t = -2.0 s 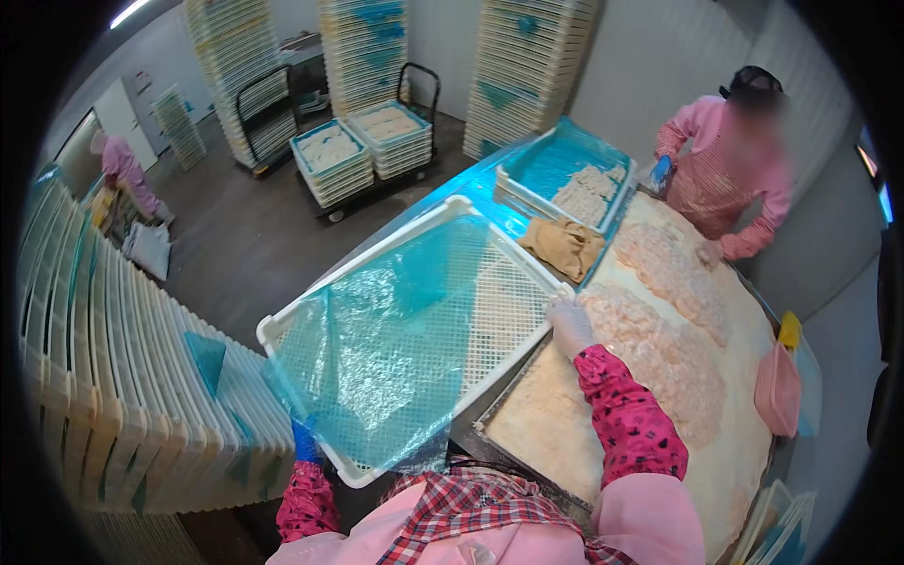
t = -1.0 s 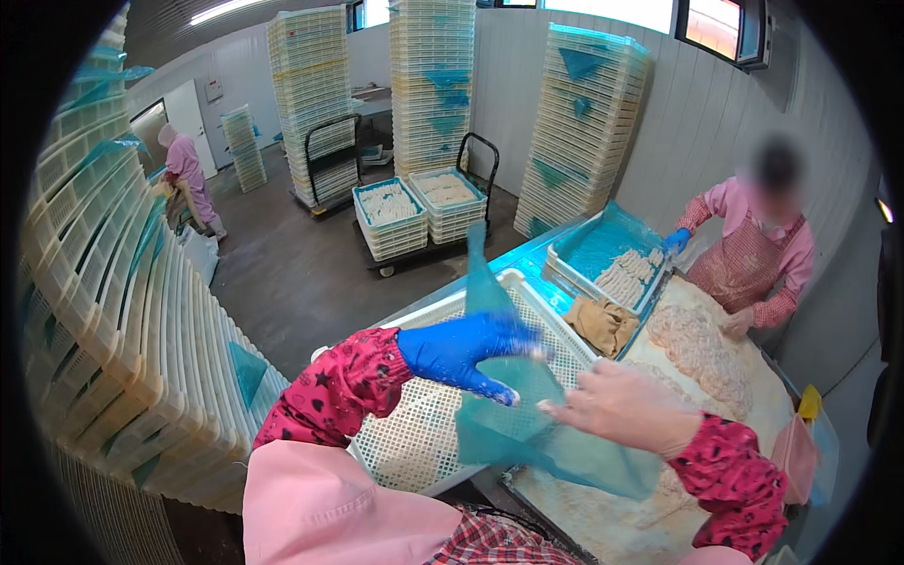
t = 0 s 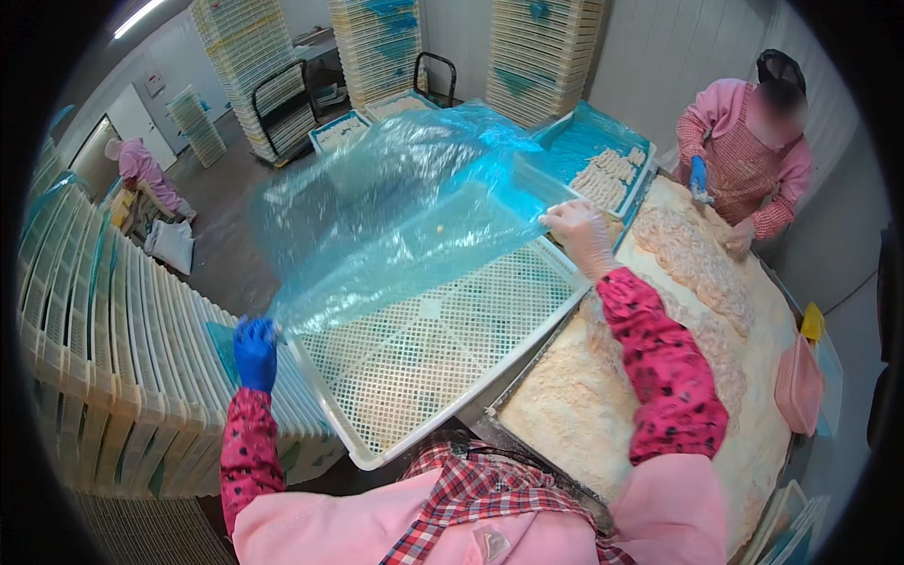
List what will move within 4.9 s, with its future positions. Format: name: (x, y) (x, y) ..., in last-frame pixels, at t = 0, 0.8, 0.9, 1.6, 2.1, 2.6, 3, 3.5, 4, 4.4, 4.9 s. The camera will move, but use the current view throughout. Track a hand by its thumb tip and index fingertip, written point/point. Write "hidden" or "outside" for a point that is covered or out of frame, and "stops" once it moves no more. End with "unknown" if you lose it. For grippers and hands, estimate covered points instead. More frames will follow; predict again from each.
translucent blue plastic sheet: (403, 219) (427, 312) (422, 313) (439, 315) stops
breaded meat strip: hidden hidden hidden (675, 431) (646, 447) (660, 448) (657, 439) (652, 426) (514, 253) (551, 325) (551, 325)
left hand: (271, 334)/(272, 325) (361, 439)/(361, 430) (364, 423)/(372, 399) (618, 437)/(635, 421) (599, 444)/(626, 419) (628, 447)/(641, 431) (623, 438)/(632, 428) (619, 414)/(636, 408) (504, 273)/(501, 264) (590, 402)/(603, 381) (620, 453)/(628, 438)
right hand: (556, 227)/(545, 223) (570, 298)/(560, 290) (586, 310)/(579, 299) (640, 435)/(663, 430) (643, 460)/(653, 443) (658, 458)/(667, 447) (638, 435)/(654, 410) (649, 433)/(663, 399) (686, 435)/(691, 429) (670, 468)/(675, 458) (657, 462)/(665, 449)

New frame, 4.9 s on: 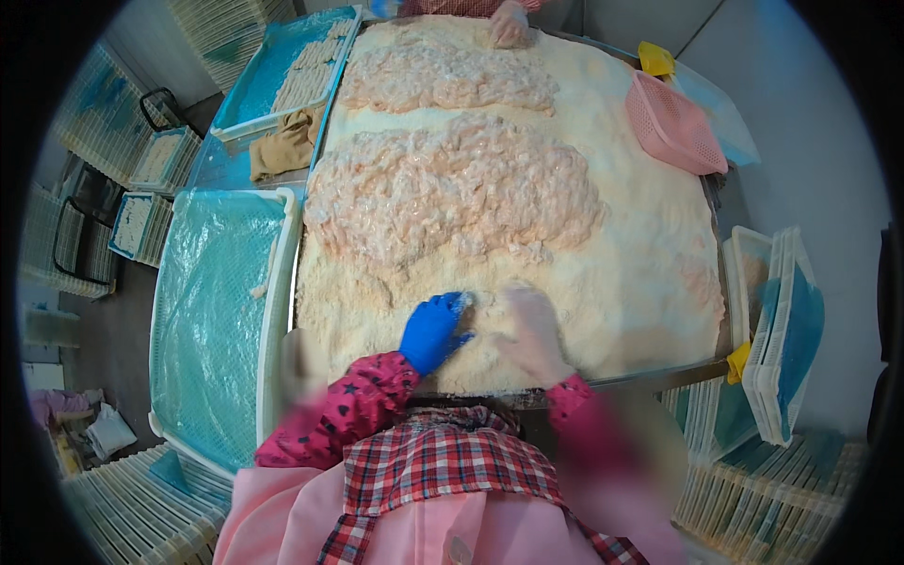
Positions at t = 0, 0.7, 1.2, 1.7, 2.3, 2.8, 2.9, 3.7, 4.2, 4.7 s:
breaded meat strip: (487, 305) (454, 308) (424, 310) (236, 330) (248, 357) stops
breaded meat strip: hidden hidden hidden (507, 221) (462, 259) (423, 292) (419, 295) (415, 325) (427, 342) (228, 261)
left hand: (468, 326)/(466, 306) (453, 324)/(462, 302) (415, 301)/(435, 278) (239, 337)/(241, 322) (406, 317)/(399, 287) (398, 320)/(403, 285) (409, 316)/(412, 288) (401, 299)/(431, 278) (419, 323)/(429, 305) (241, 254)/(252, 238)
right hand: (516, 314)/(513, 296) (443, 312)/(440, 274) (420, 323)/(418, 271) (507, 225)/(509, 214) (462, 333)/(460, 299) (493, 325)/(488, 306) (480, 320)/(476, 298) (438, 338)/(439, 313) (410, 327)/(398, 283) (430, 231)/(415, 225)

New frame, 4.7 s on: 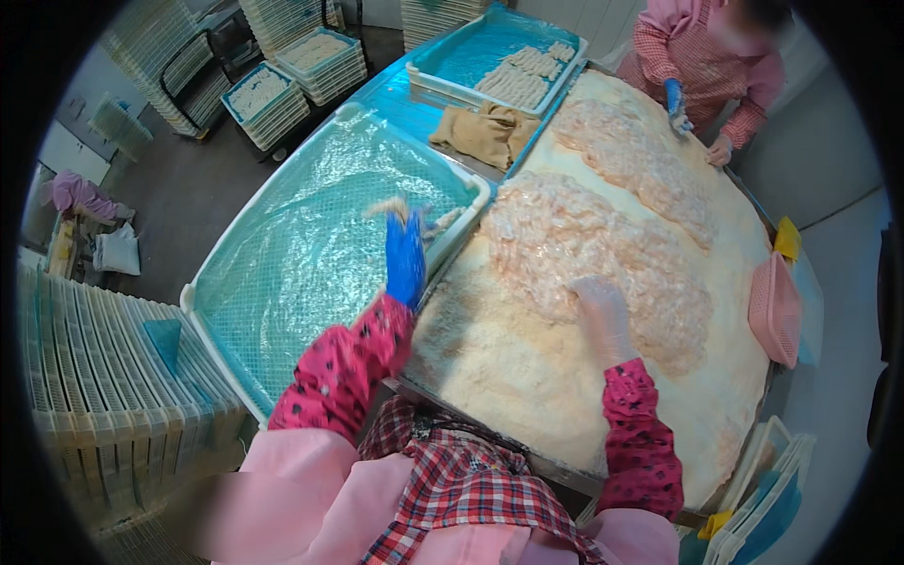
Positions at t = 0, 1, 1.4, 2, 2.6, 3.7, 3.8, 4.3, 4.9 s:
breaded meat strip: (387, 209) (417, 242) stops
breaded meat strip: hidden hidden hidden (638, 355) (605, 384) (558, 365) (560, 365) (549, 376) (560, 370)
left hand: (406, 211)/(416, 200) (477, 355)/(482, 323) (493, 317)/(497, 301) (531, 358)/(540, 338) (530, 340)/(548, 313) (534, 375)/(547, 356) (535, 360)/(541, 343) (535, 358)/(542, 333) (554, 353)/(571, 330)
right hand: (582, 301)/(575, 288) (532, 366)/(537, 345) (630, 387)/(635, 377) (636, 358)/(644, 352) (585, 386)/(599, 374) (574, 399)/(575, 383) (579, 397)/(579, 384) (566, 399)/(568, 381) (573, 403)/(594, 359)

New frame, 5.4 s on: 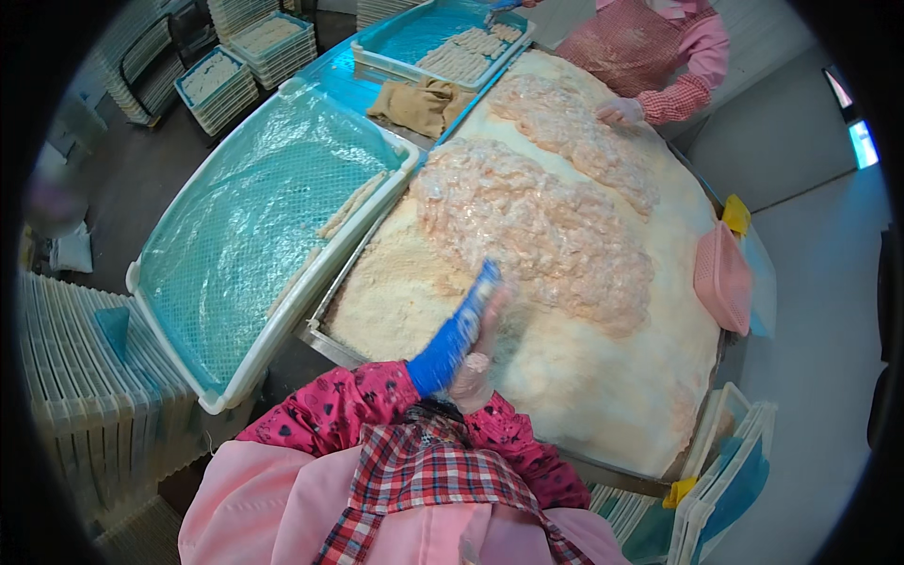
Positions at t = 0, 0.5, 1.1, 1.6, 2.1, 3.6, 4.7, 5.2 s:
breaded meat strip: (483, 322) (488, 325) (494, 329) (418, 310) (236, 363) stops
breaded meat strip: hidden hidden hidden hidden (488, 272) (484, 323) hidden (446, 329)
left hand: (480, 332)/(485, 270) (450, 320)/(456, 290) (483, 383)/(515, 312) (398, 287)/(429, 274) (217, 330)/(241, 323) (465, 334)/(480, 304) (481, 336)/(493, 307) (445, 303)/(460, 284)
right hand: (465, 357)/(494, 286) (521, 348)/(526, 325) (493, 368)/(520, 314) (431, 314)/(458, 259) (490, 271)/(493, 261) (490, 346)/(501, 320) (480, 322)/(497, 290) (457, 315)/(468, 269)

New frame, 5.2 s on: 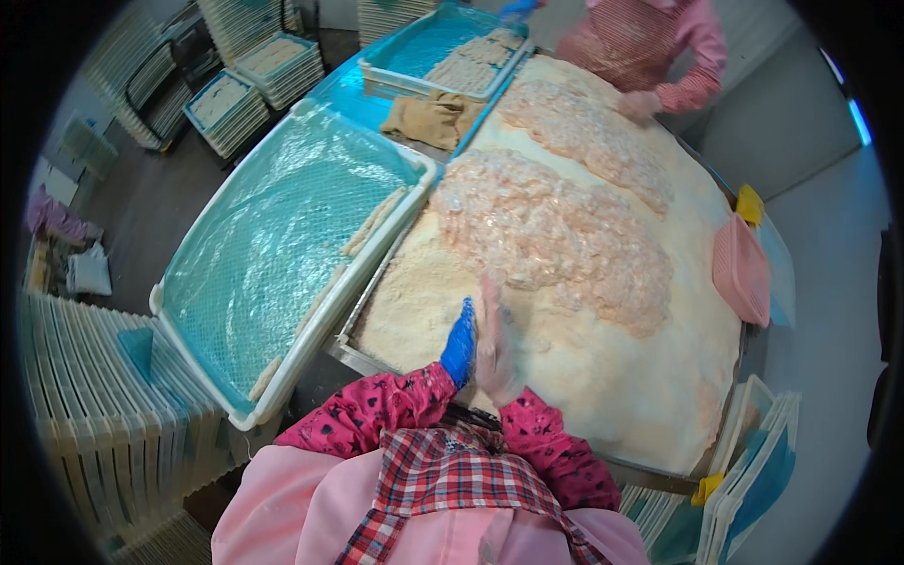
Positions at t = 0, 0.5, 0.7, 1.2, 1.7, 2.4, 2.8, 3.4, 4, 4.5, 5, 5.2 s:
breaded meat strip: (475, 339) (315, 274) (320, 287) stops
breaded meat strip: hidden hidden (529, 275) (509, 314) (513, 338) (510, 362) (471, 321) (314, 276) (308, 291) stops
breaded meat strip: hidden hidden hidden hidden hidden hidden hidden (546, 252) (528, 356) (531, 345) (501, 350) (470, 313)
left hand: (473, 314)/(486, 295) (297, 267)/(307, 259) (292, 289)/(301, 280) (502, 318)/(504, 301) (493, 344)/(506, 327) (499, 347)/(509, 333) (449, 287)/(479, 284) (311, 244)/(324, 244) (389, 338)/(390, 287) (484, 338)/(505, 323) (501, 321)/(509, 312) (450, 287)/(466, 277)
right hand: (485, 325)/(494, 280) (506, 282)/(506, 273) (519, 286)/(522, 278) (517, 357)/(525, 339) (526, 360)/(534, 337) (515, 334)/(526, 304) (537, 268)/(547, 254) (545, 258)/(553, 250) (539, 366)/(547, 344) (567, 370)/(578, 356) (515, 330)/(528, 293) (545, 270)/(552, 248)

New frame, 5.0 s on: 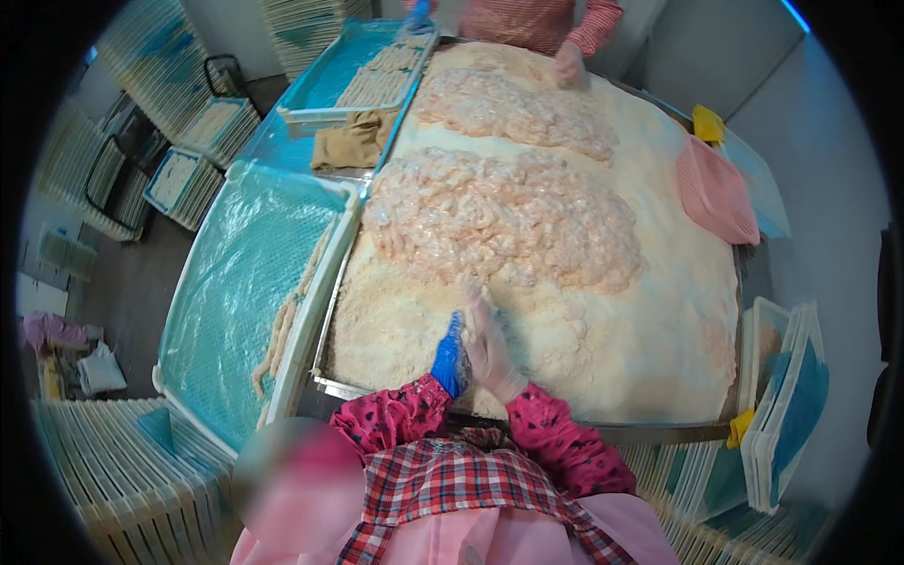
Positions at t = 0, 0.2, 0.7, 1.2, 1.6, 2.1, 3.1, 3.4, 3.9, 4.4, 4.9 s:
breaded meat strip: (465, 346) (423, 318) (277, 325) (275, 345) (269, 343) (269, 343) (269, 343) (269, 343) (269, 343) (269, 343) hidden
breaded meat strip: hidden hidden (492, 230) (533, 243) (473, 323) (476, 336) (445, 330) (440, 334) (460, 337) (384, 285) (330, 233)
left hand: (461, 317)/(472, 305) (396, 298)/(415, 283) (266, 303)/(271, 294) (251, 358)/(262, 347) (420, 339)/(413, 316) (454, 353)/(465, 332) (422, 313)/(441, 302) (421, 309)/(442, 289) (457, 337)/(465, 313) (344, 266)/(371, 253) (313, 215)/(326, 211)
right hand: (466, 323)/(472, 283) (491, 254)/(492, 230) (492, 236)/(489, 224) (512, 254)/(510, 245) (520, 340)/(526, 310) (499, 355)/(498, 330) (494, 328)/(489, 309) (457, 351)/(454, 330) (438, 346)/(425, 307) (483, 242)/(484, 221) (493, 243)/(497, 228)

